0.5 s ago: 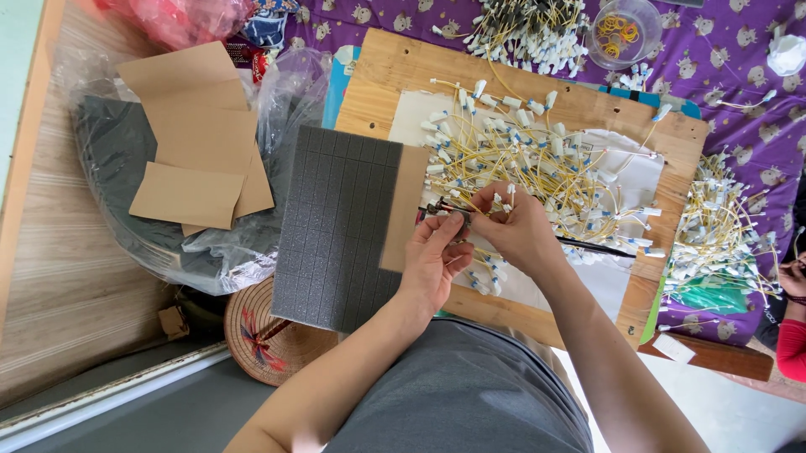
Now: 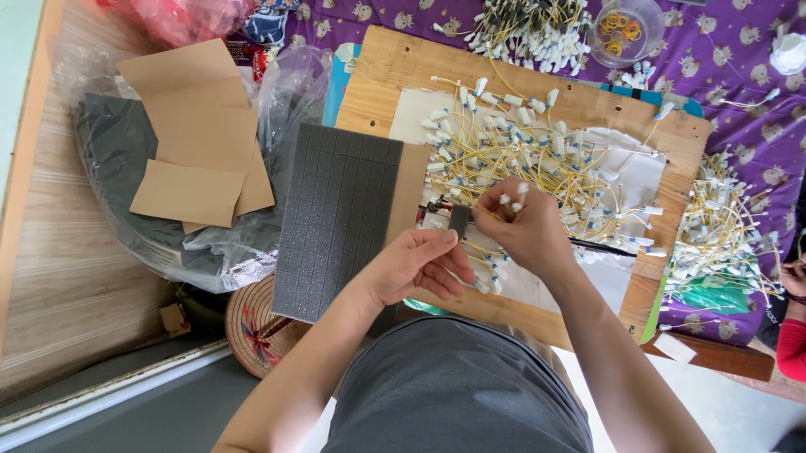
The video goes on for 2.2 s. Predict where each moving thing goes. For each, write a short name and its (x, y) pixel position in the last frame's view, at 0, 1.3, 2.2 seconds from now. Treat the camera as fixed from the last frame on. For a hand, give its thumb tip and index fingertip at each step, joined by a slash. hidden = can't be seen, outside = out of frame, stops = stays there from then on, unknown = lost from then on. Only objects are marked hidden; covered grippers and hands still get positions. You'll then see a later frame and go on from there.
small dark gray foam strip: (460, 220) (473, 213) (477, 212)
left hand: (456, 234)/(467, 259) (481, 225)/(468, 189) (477, 243)/(471, 165)
right hand: (475, 212)/(483, 206) (489, 214)/(506, 199) (496, 216)/(510, 199)

